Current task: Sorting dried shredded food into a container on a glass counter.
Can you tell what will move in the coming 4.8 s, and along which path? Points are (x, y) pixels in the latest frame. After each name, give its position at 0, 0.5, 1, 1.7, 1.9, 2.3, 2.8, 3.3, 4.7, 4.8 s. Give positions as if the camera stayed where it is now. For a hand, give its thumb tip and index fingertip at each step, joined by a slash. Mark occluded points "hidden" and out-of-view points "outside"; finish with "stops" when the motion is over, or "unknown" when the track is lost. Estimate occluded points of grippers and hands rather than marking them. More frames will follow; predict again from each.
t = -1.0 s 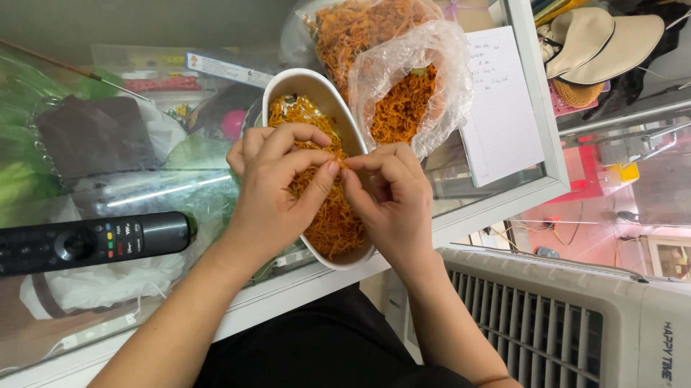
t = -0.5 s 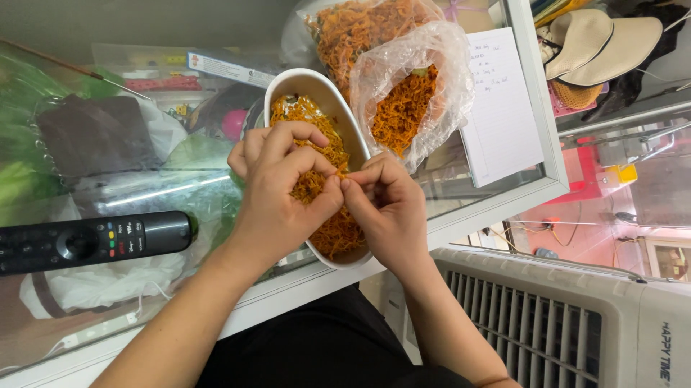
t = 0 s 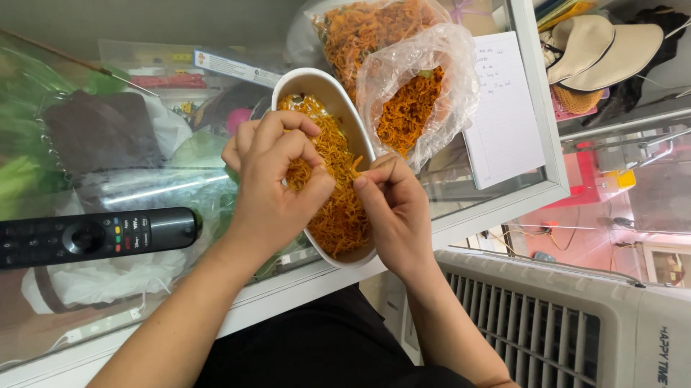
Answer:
small piece of orange dried shredded food: (356, 168) (355, 167) (352, 172) (344, 170) (342, 172) (344, 172) (343, 175) (356, 170) (346, 169) (347, 169)
left hand: (325, 176)/(313, 172) (333, 175)/(335, 167) (339, 187)/(342, 178) (336, 183)/(333, 176) (336, 182)/(331, 175) (338, 186)/(335, 176) (336, 187)/(336, 173) (339, 189)/(340, 177) (339, 185)/(334, 175) (339, 186)/(334, 178)
right hand: (361, 180)/(363, 184) (366, 173)/(367, 178) (362, 171)/(362, 172) (352, 176)/(350, 169) (347, 180)/(352, 172) (347, 181)/(354, 177) (344, 184)/(352, 179) (369, 172)/(371, 171) (349, 178)/(353, 174) (350, 178)/(354, 175)

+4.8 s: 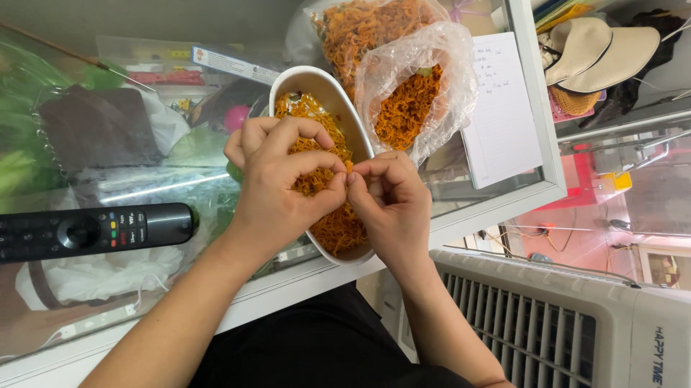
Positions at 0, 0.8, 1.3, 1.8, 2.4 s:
left hand: (341, 184)/(337, 176) (342, 181)/(341, 171) (338, 188)/(334, 181) (336, 179)/(331, 174) (327, 167)/(323, 167)

